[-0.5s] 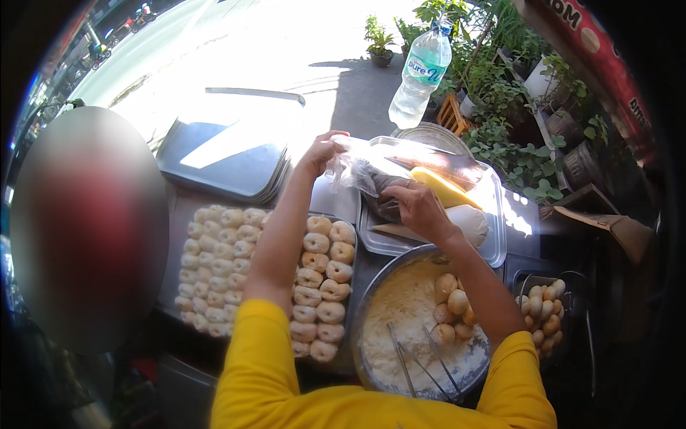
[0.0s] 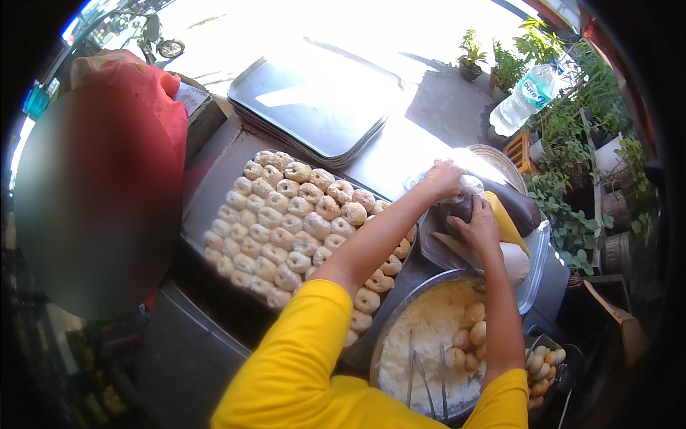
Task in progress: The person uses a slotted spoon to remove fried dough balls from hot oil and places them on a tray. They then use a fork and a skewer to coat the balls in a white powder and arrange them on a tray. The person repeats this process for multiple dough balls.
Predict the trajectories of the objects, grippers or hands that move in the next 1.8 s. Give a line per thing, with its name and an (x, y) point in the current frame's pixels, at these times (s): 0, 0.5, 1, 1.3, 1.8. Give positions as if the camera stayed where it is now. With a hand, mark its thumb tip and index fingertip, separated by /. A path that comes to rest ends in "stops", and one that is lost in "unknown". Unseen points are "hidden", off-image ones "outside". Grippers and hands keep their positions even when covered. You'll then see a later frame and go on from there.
dark chocolate-filled plastic piping bag: (459, 206) (452, 205) (469, 214) (468, 209) (491, 215)
left hand: (458, 189)/(461, 176) (428, 155)/(434, 146) (475, 175)/(483, 176) (460, 152)/(466, 145) (437, 215)/(444, 217)
right hand: (453, 222)/(475, 197) (463, 231)/(475, 208) (451, 223)/(464, 204) (480, 209)/(481, 197) (515, 214)/(515, 203)

